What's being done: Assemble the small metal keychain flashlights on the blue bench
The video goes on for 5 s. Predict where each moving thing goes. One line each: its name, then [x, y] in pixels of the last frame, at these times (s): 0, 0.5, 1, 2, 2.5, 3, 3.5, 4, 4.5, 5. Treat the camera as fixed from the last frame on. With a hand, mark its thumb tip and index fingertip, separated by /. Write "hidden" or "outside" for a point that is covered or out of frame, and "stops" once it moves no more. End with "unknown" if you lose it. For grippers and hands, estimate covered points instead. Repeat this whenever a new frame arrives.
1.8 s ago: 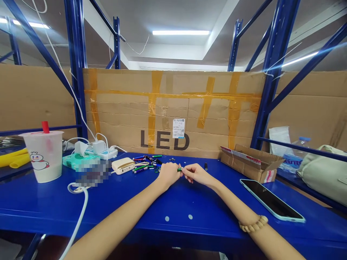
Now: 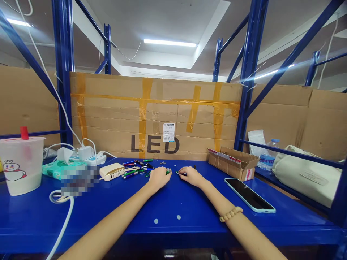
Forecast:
left hand: [170, 171]/[167, 178] [171, 163]/[169, 172] unknown

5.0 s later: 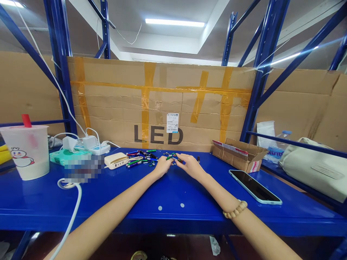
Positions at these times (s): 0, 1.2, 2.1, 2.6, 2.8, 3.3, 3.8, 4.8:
left hand: [172, 160]/[170, 164] [175, 155]/[174, 162] [176, 157]/[175, 164] [179, 157]/[176, 161] [180, 158]/[177, 161] [179, 158]/[176, 159] [179, 158]/[179, 157] [177, 157]/[177, 154]
right hand: [176, 160]/[173, 156] [176, 162]/[173, 160] [176, 163]/[179, 167] [179, 159]/[177, 161] [179, 159]/[178, 162] [179, 157]/[179, 161] [179, 156]/[179, 158] [180, 156]/[177, 155]

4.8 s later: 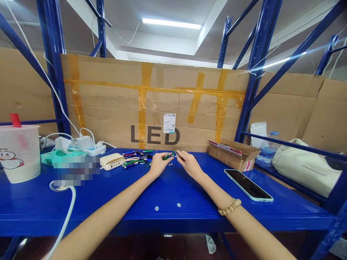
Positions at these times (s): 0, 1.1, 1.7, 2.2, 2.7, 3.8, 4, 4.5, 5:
green metal flashlight barrel: [166, 157] [170, 162] [168, 160] [168, 160] [164, 157] [168, 161] [168, 162] [174, 168] [171, 166]
dark green flashlight head section: [181, 157] [179, 159] [179, 160] [180, 158] [179, 165] [176, 169] stops
left hand: [174, 157]/[173, 154] [169, 161]/[172, 161] [172, 160]/[171, 161] [175, 161]/[173, 162] [171, 156]/[172, 154] [174, 160]/[175, 159] [173, 161]/[172, 159] [179, 168]/[174, 171] [174, 163]/[169, 171]
right hand: [176, 156]/[174, 155] [175, 158]/[176, 162] [175, 159]/[176, 165] [176, 158]/[177, 162] [175, 167]/[174, 161] [176, 156]/[177, 157] [176, 156]/[178, 157] [176, 158]/[178, 159] [175, 158]/[175, 158]

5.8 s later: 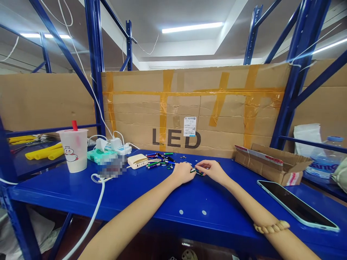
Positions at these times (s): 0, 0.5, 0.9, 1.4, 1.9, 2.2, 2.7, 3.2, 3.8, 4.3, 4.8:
green metal flashlight barrel: [192, 170] [192, 170] [192, 168] [193, 172] [195, 175] [196, 179] [195, 171] hidden hidden [192, 161] [190, 159]
left hand: [194, 171]/[190, 175] [193, 171]/[189, 175] [194, 168]/[191, 174] [195, 173]/[192, 176] [198, 177]/[193, 179] [198, 182]/[193, 182] [197, 171]/[198, 173] [197, 161]/[198, 164] [195, 159]/[194, 167] [192, 161]/[195, 162] [192, 159]/[194, 158]
right hand: [195, 167]/[195, 168] [195, 169]/[193, 168] [197, 166]/[194, 162] [195, 172]/[193, 168] [195, 175]/[200, 181] [196, 181]/[200, 188] [197, 169]/[200, 175] [197, 163]/[200, 173] [197, 165]/[196, 166] [196, 163]/[195, 164] [198, 160]/[198, 162]

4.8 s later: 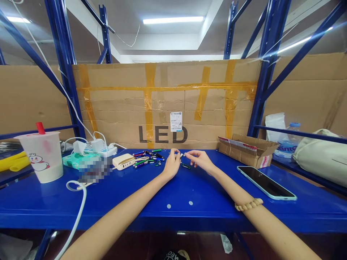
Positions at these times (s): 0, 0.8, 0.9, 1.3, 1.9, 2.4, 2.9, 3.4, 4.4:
green metal flashlight barrel: [177, 154] [180, 157] [180, 157] [182, 161] [185, 160] [183, 161] [182, 161] [183, 163] [183, 159]
left hand: [179, 153]/[181, 153] [184, 157]/[186, 155] [184, 157]/[187, 155] [184, 160]/[188, 160] [185, 161]/[190, 161] [183, 157]/[186, 157] [184, 161]/[186, 162] [184, 163]/[188, 161] [185, 160]/[187, 159]
right hand: [185, 154]/[185, 156] [186, 153]/[187, 155] [186, 154]/[187, 155] [186, 160]/[189, 162] [187, 160]/[190, 167] [185, 157]/[188, 155] [186, 161]/[188, 163] [186, 164]/[188, 169] [186, 156]/[187, 165]

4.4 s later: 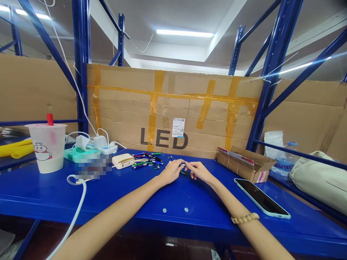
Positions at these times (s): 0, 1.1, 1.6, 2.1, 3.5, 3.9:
green metal flashlight barrel: [182, 165] [179, 167] [181, 167] [182, 167] [178, 158] [172, 157]
left hand: [183, 166]/[186, 165] [185, 166]/[185, 168] [184, 167]/[186, 170] [183, 168]/[185, 169] [179, 159]/[180, 157] [174, 156]/[173, 158]
right hand: [185, 162]/[186, 171] [185, 166]/[185, 166] [186, 166]/[187, 167] [186, 167]/[188, 170] [185, 158]/[185, 167] [183, 174]/[181, 172]

